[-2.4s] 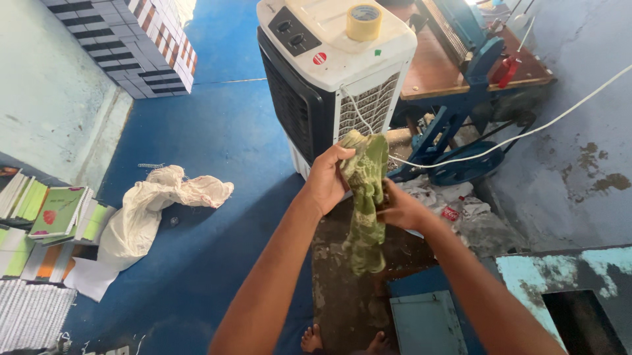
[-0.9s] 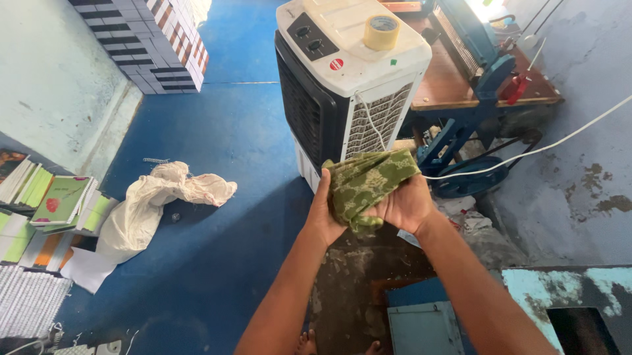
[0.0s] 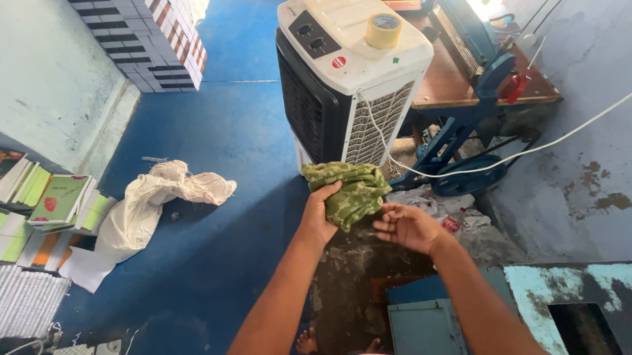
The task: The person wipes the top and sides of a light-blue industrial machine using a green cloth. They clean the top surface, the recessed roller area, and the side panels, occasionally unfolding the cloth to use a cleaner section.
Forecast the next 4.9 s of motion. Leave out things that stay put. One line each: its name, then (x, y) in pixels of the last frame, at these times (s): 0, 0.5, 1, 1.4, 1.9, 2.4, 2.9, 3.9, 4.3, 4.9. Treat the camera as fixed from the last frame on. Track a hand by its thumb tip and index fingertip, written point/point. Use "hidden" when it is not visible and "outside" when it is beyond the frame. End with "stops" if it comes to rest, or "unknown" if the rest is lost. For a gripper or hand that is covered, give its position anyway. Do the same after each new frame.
green patterned cloth: (351, 192) (363, 196) (359, 190) (362, 193) (399, 208) (411, 229) (464, 240) (498, 274) (496, 262) (492, 257)
left hand: (338, 181)/(347, 176) (343, 178)/(355, 178) (353, 184)/(360, 187) (367, 185)/(374, 186) (396, 202)/(404, 204) (409, 200)/(418, 209) (456, 208)/(472, 217) (496, 249)/(500, 230) (514, 236)/(505, 242) (518, 259)/(498, 220)
right hand: (392, 209)/(380, 207) (396, 185)/(372, 176) (374, 197)/(368, 180) (372, 219)/(364, 199) (420, 184)/(396, 182) (426, 222)/(411, 198) (472, 267)/(469, 223) (498, 288)/(499, 254) (494, 271)/(495, 248) (517, 244)/(505, 230)

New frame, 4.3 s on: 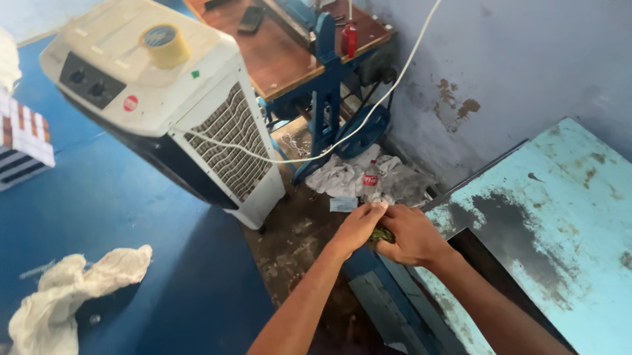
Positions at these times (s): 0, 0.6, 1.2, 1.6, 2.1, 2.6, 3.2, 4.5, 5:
green patterned cloth: (380, 233) (377, 229) (372, 231) (370, 234) (366, 225) (376, 224) (378, 240) (382, 229) (397, 225)
left hand: (383, 204)/(386, 207) (392, 225)/(377, 187) (385, 207)/(375, 216) (384, 213)/(364, 219) (369, 218)/(379, 222) (376, 223)/(382, 225) (378, 227)/(383, 220) (361, 203)/(372, 211) (378, 200)/(389, 209)
right hand: (378, 245)/(375, 220) (391, 208)/(382, 196) (398, 192)/(401, 188) (403, 189)/(408, 190) (402, 183)/(407, 186) (397, 175)/(407, 180) (356, 210)/(363, 224) (370, 225)/(372, 219) (386, 222)/(385, 215)

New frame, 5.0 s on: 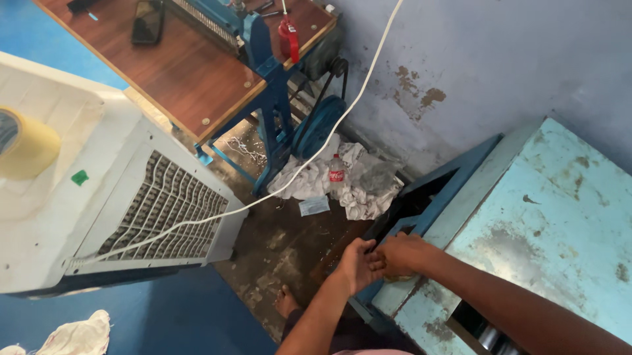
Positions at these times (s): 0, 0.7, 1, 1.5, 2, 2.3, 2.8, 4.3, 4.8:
green patterned cloth: (397, 275) (406, 257) (412, 248) (420, 236) (429, 224) (426, 220) (427, 223) (445, 204) (455, 194)
left hand: (368, 241)/(378, 241) (392, 229)/(406, 230) (396, 222)/(411, 225) (409, 204)/(431, 213) (424, 203)/(436, 214) (424, 203)/(434, 215) (434, 217)/(440, 225) (451, 208)/(453, 207) (460, 193)/(462, 190)
right hand: (386, 277)/(381, 262) (405, 255)/(402, 238) (411, 252)/(409, 235) (418, 250)/(420, 216) (426, 233)/(436, 217) (424, 225)/(436, 205) (435, 221)/(442, 194) (460, 201)/(494, 186) (480, 187)/(509, 168)

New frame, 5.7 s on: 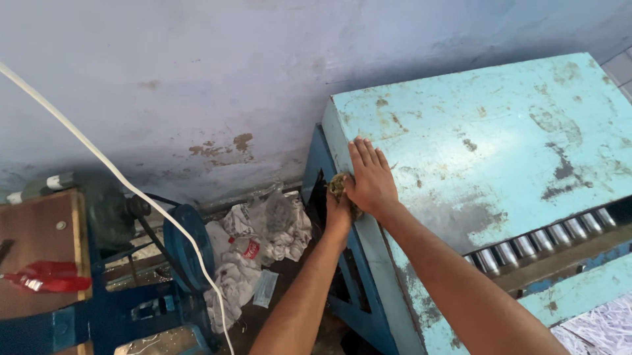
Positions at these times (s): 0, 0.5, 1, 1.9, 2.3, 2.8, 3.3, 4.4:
green patterned cloth: (341, 187) (338, 177) (335, 166) (328, 146) (323, 134) (324, 132) (332, 123) (374, 155)
left hand: (345, 188)/(343, 179) (344, 180)/(340, 174) (340, 166)/(334, 158) (330, 145)/(322, 139) (325, 135)/(320, 130) (327, 133)/(321, 131) (332, 121)/(327, 115) (380, 175)/(377, 147)
right hand: (347, 178)/(353, 142) (347, 174)/(354, 143) (348, 177)/(356, 142) (345, 179)/(357, 141) (346, 180)/(357, 140) (347, 180)/(359, 139) (349, 178)/(367, 136) (383, 198)/(384, 170)

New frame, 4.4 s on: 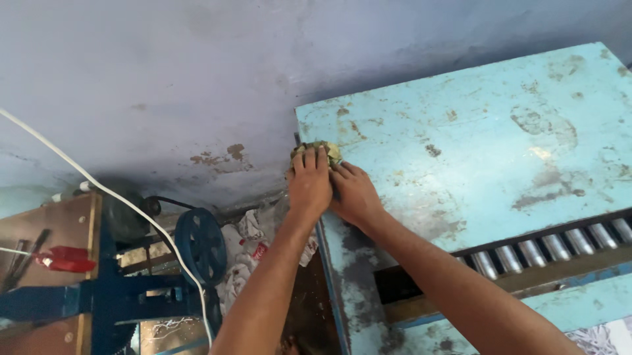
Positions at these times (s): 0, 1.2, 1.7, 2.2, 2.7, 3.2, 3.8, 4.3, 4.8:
green patterned cloth: (318, 154) (351, 240) (376, 300) (387, 333) (399, 343) (399, 349) (413, 340) (446, 329) (499, 315)
left hand: (326, 173)/(320, 146) (360, 260)/(359, 235) (389, 322)/(388, 296) outside/(397, 327) outside/(399, 338) (377, 339)/(352, 310) (421, 352)/(382, 318) (465, 345)/(426, 319) (521, 329)/(492, 314)
right hand: (328, 195)/(329, 168) (387, 267)/(376, 260) (412, 323)/(400, 318) outside/(414, 352) outside outside/(405, 350) outside/(410, 341) outside/(436, 339) (487, 343)/(488, 317)

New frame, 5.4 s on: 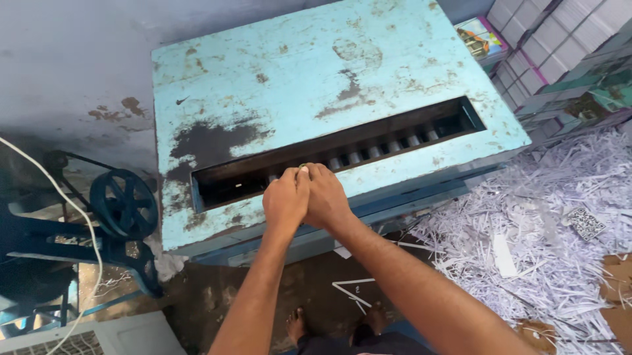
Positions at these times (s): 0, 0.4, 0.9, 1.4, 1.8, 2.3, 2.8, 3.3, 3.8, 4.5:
green patterned cloth: (303, 168) (330, 163) (359, 158) (380, 170) (393, 165) (408, 161) (435, 153) (440, 148) (444, 148) (452, 133)
left hand: (304, 170)/(301, 173) (331, 166)/(326, 163) (356, 162)/(355, 155) (377, 184)/(378, 145) (388, 196)/(389, 143) (409, 193)/(396, 156) (434, 184)/(421, 150) (439, 185)/(425, 139) (434, 179)/(422, 140) (439, 165)/(424, 142)
right hand: (293, 194)/(293, 175) (321, 188)/(323, 168) (349, 183)/(354, 162) (369, 178)/(378, 150) (386, 170)/(393, 148) (404, 166)/(406, 146) (433, 159)/(434, 138) (438, 155)/(439, 134) (441, 152)/(446, 135) (458, 148)/(457, 132)

